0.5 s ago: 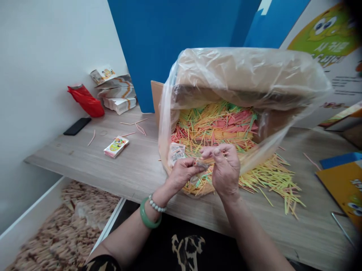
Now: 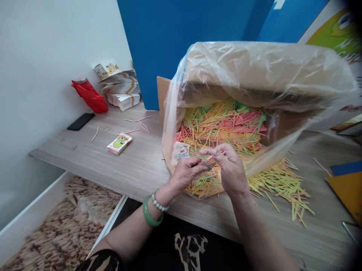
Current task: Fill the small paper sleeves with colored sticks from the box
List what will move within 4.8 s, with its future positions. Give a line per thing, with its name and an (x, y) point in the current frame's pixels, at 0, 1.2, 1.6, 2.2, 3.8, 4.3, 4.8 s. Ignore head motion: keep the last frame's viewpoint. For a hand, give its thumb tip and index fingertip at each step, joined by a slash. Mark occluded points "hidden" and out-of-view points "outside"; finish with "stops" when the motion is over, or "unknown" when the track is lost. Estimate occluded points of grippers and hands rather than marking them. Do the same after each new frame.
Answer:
small printed sleeve: (206, 166) (157, 170) (144, 162) stops
small printed sleeve: hidden (182, 165) (183, 162) (190, 154) (212, 153) (206, 150) (200, 146)
left hand: (211, 166)/(199, 173) (162, 160)/(162, 164) (143, 153)/(142, 149) (192, 161)/(187, 166) (207, 151)/(213, 152) unknown
right hand: (211, 150)/(213, 154) (185, 165)/(186, 169) (191, 160)/(187, 163) (226, 166)/(220, 168) unknown

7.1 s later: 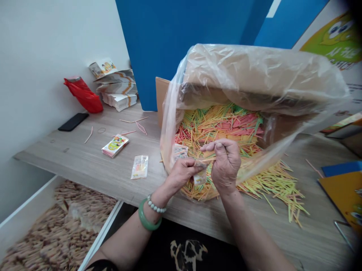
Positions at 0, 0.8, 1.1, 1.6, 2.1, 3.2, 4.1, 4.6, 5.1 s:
small printed sleeve: (200, 173) (200, 174) (201, 174) (204, 175) (201, 169) (200, 163) (192, 165) (190, 169) (193, 173)
bunch of colored sticks: (208, 158) (206, 158) (208, 159) (205, 159) (203, 159) (206, 158) (195, 159) (198, 158) (200, 159)
left hand: (208, 166)/(198, 174) (209, 168)/(203, 173) (209, 168)/(205, 175) (210, 165)/(209, 172) (205, 159)/(204, 148) (203, 167)/(203, 149) (196, 166)/(192, 148) (193, 166)/(193, 171) (196, 169)/(198, 173)
right hand: (219, 143)/(216, 145) (207, 146)/(207, 152) (209, 148)/(206, 152) (202, 157)/(201, 159) (208, 157)/(201, 146) (209, 149)/(208, 151) (198, 162)/(199, 165) (201, 157)/(200, 151) (206, 151)/(207, 153)

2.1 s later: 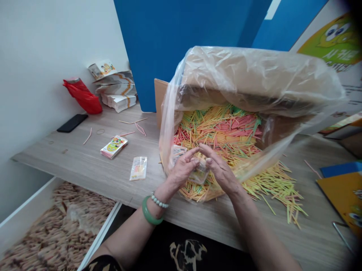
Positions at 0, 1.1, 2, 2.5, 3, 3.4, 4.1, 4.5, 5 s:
small printed sleeve: (200, 171) (198, 164) (191, 166) (189, 170) (192, 174) (190, 179) (163, 173) (142, 169) (140, 170)
small printed sleeve: hidden hidden hidden hidden hidden hidden (180, 173) (181, 166) (193, 162)
bunch of colored sticks: (201, 160) (205, 159) (194, 161) (196, 160) (198, 160) (193, 168) hidden hidden hidden
left hand: (204, 160)/(203, 150) (201, 168)/(201, 150) (194, 167)/(191, 149) (191, 167)/(192, 173) (195, 170)/(197, 174) (195, 170)/(197, 175) (166, 163)/(168, 165) (137, 163)/(139, 160) (196, 160)/(191, 160)
right hand: (207, 158)/(200, 148) (207, 150)/(206, 153) (197, 164)/(197, 166) (199, 158)/(198, 152) (204, 153)/(205, 154) (196, 159)/(197, 160) (189, 168)/(183, 162) (184, 165)/(186, 163) (193, 161)/(191, 169)

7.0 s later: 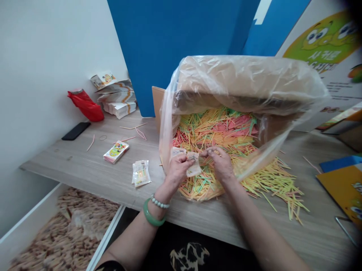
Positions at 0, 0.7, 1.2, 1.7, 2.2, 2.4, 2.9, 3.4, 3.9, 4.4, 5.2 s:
small printed sleeve: (197, 159) (197, 165) (194, 162) (194, 164) (193, 165) (192, 164) (197, 167) (195, 168) (193, 176) (195, 172) (190, 164)
bunch of colored sticks: (204, 154) (203, 156) (210, 152) (196, 155) (199, 158) (208, 153) (199, 159) (201, 160) (199, 159) (198, 158) (192, 160)
right hand: (207, 151)/(207, 151) (205, 145)/(205, 148) (211, 142)/(211, 143) (202, 140)/(204, 143) (205, 144)/(205, 147) (212, 139)/(213, 142) (204, 144)/(207, 147) (204, 148)/(206, 152) (191, 154)/(194, 158) (207, 151)/(206, 152) (196, 161)/(197, 163)

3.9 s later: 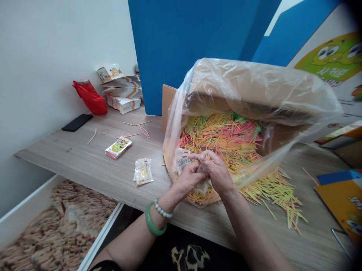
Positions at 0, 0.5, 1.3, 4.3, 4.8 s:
small printed sleeve: (202, 178) (203, 174) (198, 166) (137, 166) (137, 166)
small printed sleeve: hidden hidden hidden (193, 161) (209, 178)
bunch of colored sticks: (207, 161) (206, 160) (199, 162) hidden hidden
left hand: (215, 172)/(208, 174) (212, 169)/(204, 171) (205, 171)/(201, 160) (208, 159)/(199, 159) (219, 178)/(212, 183)
right hand: (200, 156)/(201, 160) (216, 154)/(214, 155) (203, 164)/(204, 166) (207, 171)/(203, 171) (239, 185)/(233, 187)

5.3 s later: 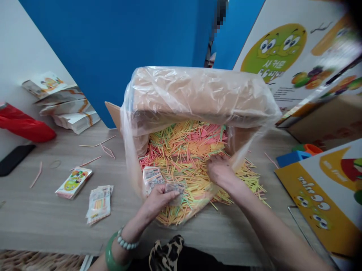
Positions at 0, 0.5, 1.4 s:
small printed sleeve: (171, 195) (165, 189) (154, 198)
right hand: (212, 169)/(210, 168) (214, 168)/(210, 164) (197, 161)/(196, 162)

